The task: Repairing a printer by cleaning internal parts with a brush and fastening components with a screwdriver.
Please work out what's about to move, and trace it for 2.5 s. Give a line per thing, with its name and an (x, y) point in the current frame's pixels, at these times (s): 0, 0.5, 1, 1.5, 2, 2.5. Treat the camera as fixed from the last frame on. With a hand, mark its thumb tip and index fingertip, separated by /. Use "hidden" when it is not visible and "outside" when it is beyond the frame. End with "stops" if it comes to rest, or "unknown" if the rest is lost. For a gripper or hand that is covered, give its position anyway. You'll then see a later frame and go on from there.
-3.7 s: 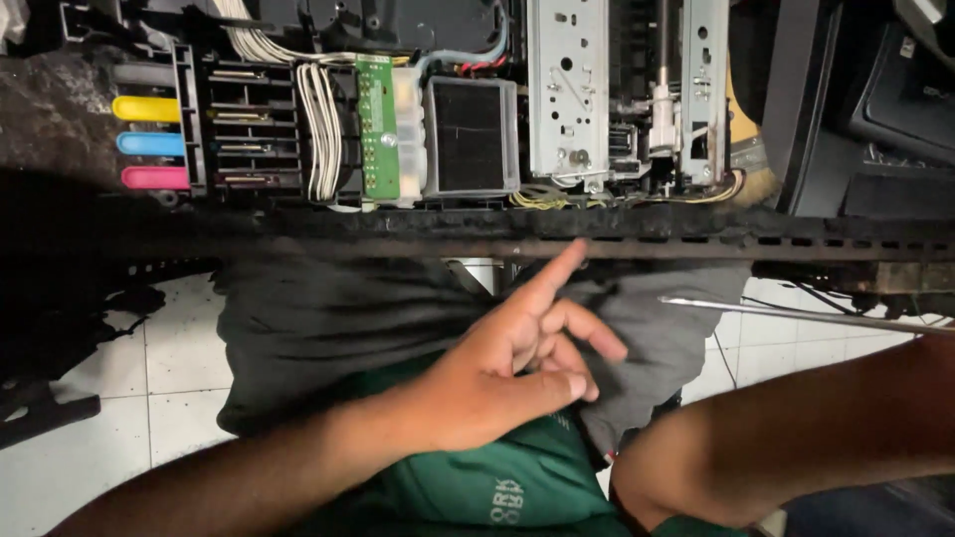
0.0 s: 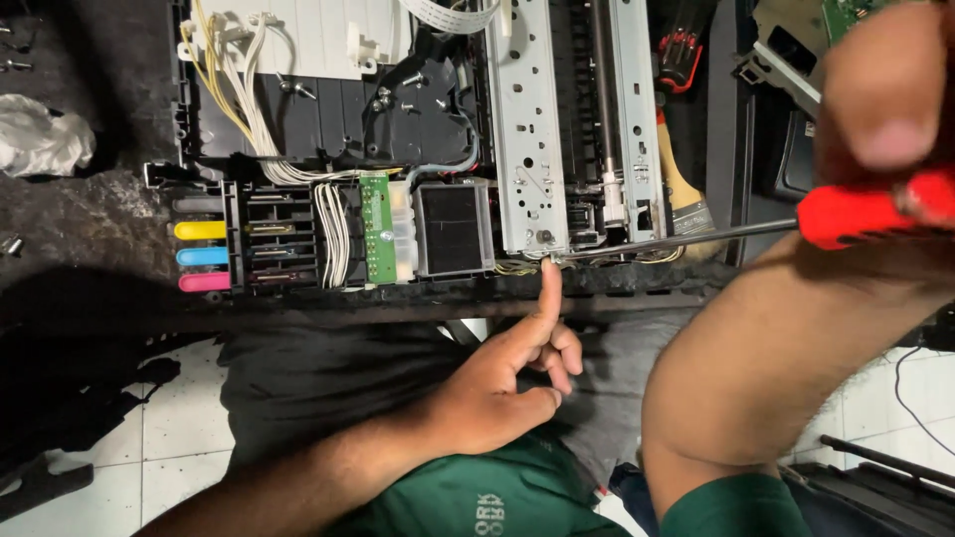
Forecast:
long screwdriver with red and black handle: (813, 221) (790, 218) (918, 275) (656, 339) (658, 342) (618, 334)
left hand: (548, 391)/(556, 264) (549, 390)/(555, 266) (553, 399)/(552, 269) (558, 401)/(509, 267) (559, 417)/(518, 274) (549, 377)/(538, 269)
right hand: (802, 155)/(835, 154) outside outside (597, 348)/(613, 239) (603, 354)/(594, 259) (563, 346)/(572, 248)

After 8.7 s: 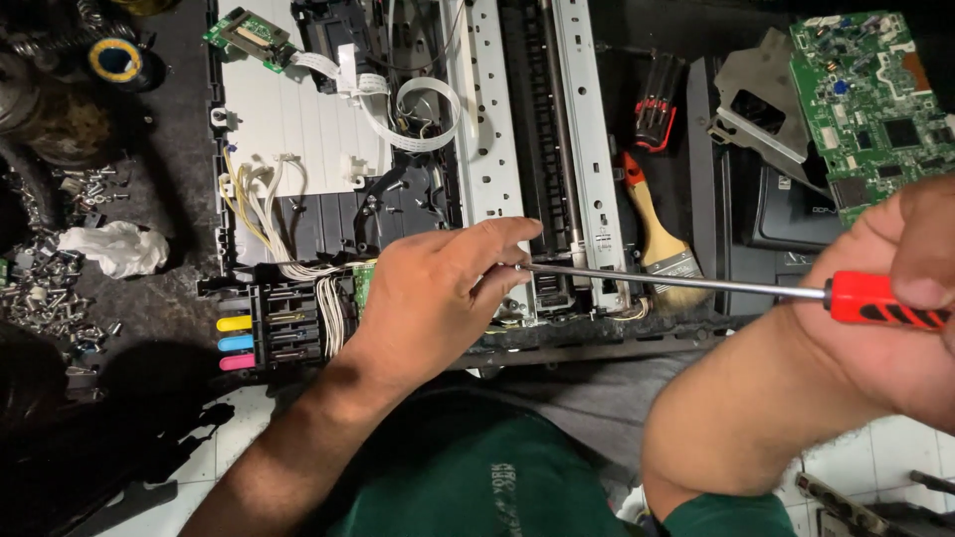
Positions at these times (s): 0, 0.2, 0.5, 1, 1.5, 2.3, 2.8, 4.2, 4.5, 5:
long screwdriver with red and black handle: hidden (812, 281) (775, 237) (714, 237) (688, 238) (698, 227) (713, 211) (768, 292) (784, 303) (776, 308)
left hand: (527, 272)/(530, 228) (532, 272)/(534, 235) (530, 282)/(539, 252) (509, 253)/(534, 237) (504, 255)/(528, 239) (503, 255)/(526, 240) (509, 258)/(532, 235) (493, 259)/(520, 263) (497, 262)/(524, 266) (529, 276)/(564, 246)

